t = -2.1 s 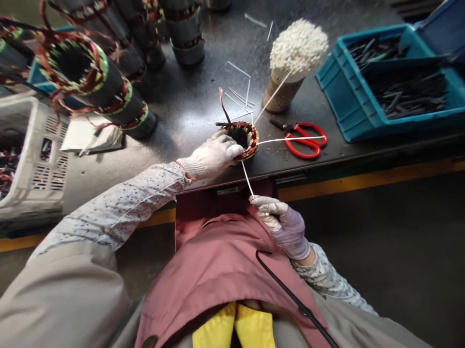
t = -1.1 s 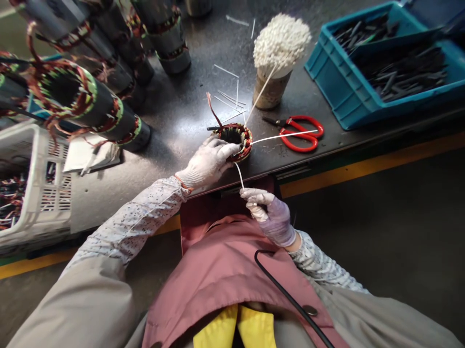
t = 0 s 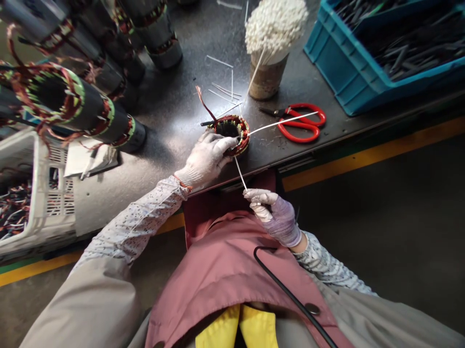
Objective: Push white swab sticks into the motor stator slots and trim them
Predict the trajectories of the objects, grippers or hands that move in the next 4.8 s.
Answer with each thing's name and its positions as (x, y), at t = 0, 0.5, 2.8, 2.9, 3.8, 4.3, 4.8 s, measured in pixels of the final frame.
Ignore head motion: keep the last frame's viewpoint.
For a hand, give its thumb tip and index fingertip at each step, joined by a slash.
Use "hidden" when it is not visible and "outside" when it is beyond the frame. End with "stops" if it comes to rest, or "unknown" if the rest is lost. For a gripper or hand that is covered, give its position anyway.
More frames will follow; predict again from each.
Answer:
copper-wound motor stator: (231, 135) (231, 136) (216, 149) (216, 151) (215, 149) (208, 145) (206, 144)
red-handled scissors: (295, 121) (295, 121) (297, 139) (298, 164) (268, 175) (264, 156) (255, 130)
left hand: (231, 156)/(236, 143) (231, 156)/(237, 143) (220, 171)/(221, 158) (218, 171)/(221, 160) (211, 169)/(218, 158) (220, 166)/(220, 153) (205, 161)/(213, 155)
right hand: (253, 203)/(251, 201) (248, 191)/(246, 189) (287, 134)/(292, 126) (283, 159)/(277, 146) (258, 166)/(252, 154) (254, 149)/(248, 135) (248, 137)/(242, 124)

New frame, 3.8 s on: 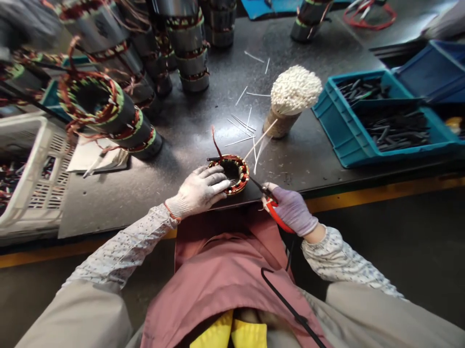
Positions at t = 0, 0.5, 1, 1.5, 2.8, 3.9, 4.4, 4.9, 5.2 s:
copper-wound motor stator: (231, 175) (226, 170) (222, 168) (220, 167) (39, 37) (69, 68) stops
copper-wound motor stator: hidden hidden hidden hidden outside outside outside (202, 149) (219, 171)
red-handled scissors: (272, 205) (270, 188) (268, 164) (274, 159) stops
stack of motor stators: (189, 46) (189, 46) (189, 46) (189, 46) (189, 46) (181, 76) (191, 78) stops
left hand: (224, 192)/(231, 183) (233, 191)/(235, 179) (218, 184)/(227, 179) (215, 183)/(226, 181) (83, 89)/(79, 38) outside (194, 11)/outside (212, 184)/(214, 168) (218, 196)/(226, 176)
right hand: (265, 196)/(260, 183) (263, 180)/(259, 166) (261, 169)/(256, 156) (249, 175)/(243, 168) unknown

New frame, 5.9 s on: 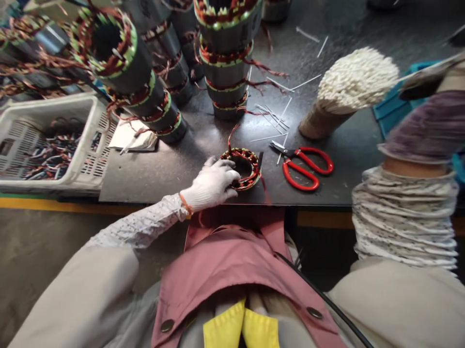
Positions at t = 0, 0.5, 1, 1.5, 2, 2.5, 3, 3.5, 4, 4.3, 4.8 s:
copper-wound motor stator: (241, 168) (240, 169) (240, 166) (232, 161) (224, 162) (213, 154) (217, 161) (227, 161) (213, 156) (203, 149) (201, 151)
white stick: hidden (263, 199) (258, 200) (252, 201) (246, 209) (240, 198) (235, 186) (237, 201) (227, 187) (222, 185) (212, 182)
left hand: (233, 194)/(238, 182) (230, 190)/(235, 180) (235, 189)/(232, 179) (230, 184)/(229, 169) (224, 186)/(218, 152) (227, 180)/(223, 149) (225, 180)/(231, 169) (222, 184)/(234, 164) (221, 179)/(222, 147) (218, 185)/(195, 150) (221, 181)/(201, 148)

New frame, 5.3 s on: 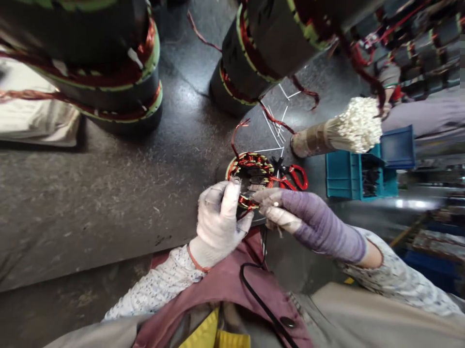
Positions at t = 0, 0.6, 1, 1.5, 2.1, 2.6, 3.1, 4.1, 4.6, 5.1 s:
copper-wound motor stator: (250, 180) (255, 178) (257, 184) (265, 192) (265, 190) (262, 192) (271, 194) (270, 190) (275, 197) (287, 208)
white stick: (267, 220) (281, 206) (269, 232) (266, 216) (273, 219) (280, 221) (280, 225) (323, 204) stops
left hand: (247, 207)/(238, 177) (252, 208)/(256, 195) (251, 210)/(262, 190) (257, 209)/(263, 181) (266, 213)/(270, 208) (256, 215)/(273, 191) (253, 224)/(269, 195) (257, 207)/(259, 203) (274, 223)/(269, 217) (280, 228)/(278, 205)
right hand: (269, 210)/(259, 210) (313, 264)/(322, 268) (294, 277)/(297, 281) (275, 231)/(270, 225) (270, 222)/(265, 220) (302, 247)/(291, 245) (322, 208)/(305, 188) (368, 144)/(360, 140) unknown

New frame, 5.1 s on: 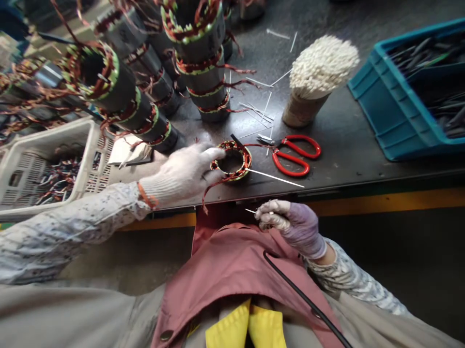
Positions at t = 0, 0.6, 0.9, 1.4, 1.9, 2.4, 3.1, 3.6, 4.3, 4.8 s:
copper-wound motor stator: (232, 161) (230, 160) (239, 159) (241, 159) (241, 158) (241, 157) (240, 157) (240, 158) (227, 162) (227, 161)
white stick: (251, 212) (245, 201) (246, 196) (255, 199) (252, 195) (246, 181) (245, 180) (244, 180) (261, 149) (261, 149)
left hand: (223, 174)/(227, 161) (218, 176)/(224, 177) (237, 179)/(240, 169) (238, 179)/(251, 170) (241, 177)/(249, 166) (242, 173)/(248, 172) (242, 173)/(248, 175) (244, 173)/(250, 175) (220, 174)/(230, 171) (220, 178)/(232, 173)
right hand: (261, 214)/(256, 208) (268, 235)/(260, 230) (269, 236)/(262, 233) (279, 217)/(275, 215) (265, 221)/(259, 217) (249, 191)/(250, 190) (244, 176)/(247, 177) (249, 172)/(251, 187) (257, 156)/(253, 146) (314, 85)/(324, 85)

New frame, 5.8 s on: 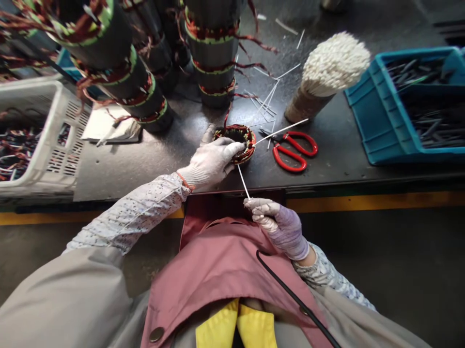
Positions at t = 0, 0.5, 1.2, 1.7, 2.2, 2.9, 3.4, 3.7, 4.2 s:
white stick: (243, 182) (241, 168) (240, 166) (234, 138) (227, 145) (230, 170) (233, 159) (233, 166) hidden
left hand: (233, 164)/(244, 147) (235, 162)/(243, 143) (229, 156)/(239, 151) (238, 165)/(233, 149) (226, 161)/(230, 160) (227, 161)/(233, 162) (226, 159)/(233, 162) (226, 161)/(231, 156) (226, 168)/(230, 162)
right hand: (257, 216)/(256, 215) (244, 179)/(243, 176) (241, 178)/(240, 175) (238, 177)/(235, 173) (236, 179)/(233, 177) (230, 175)/(230, 177) (227, 167)/(233, 168) (233, 180)/(236, 186) unknown

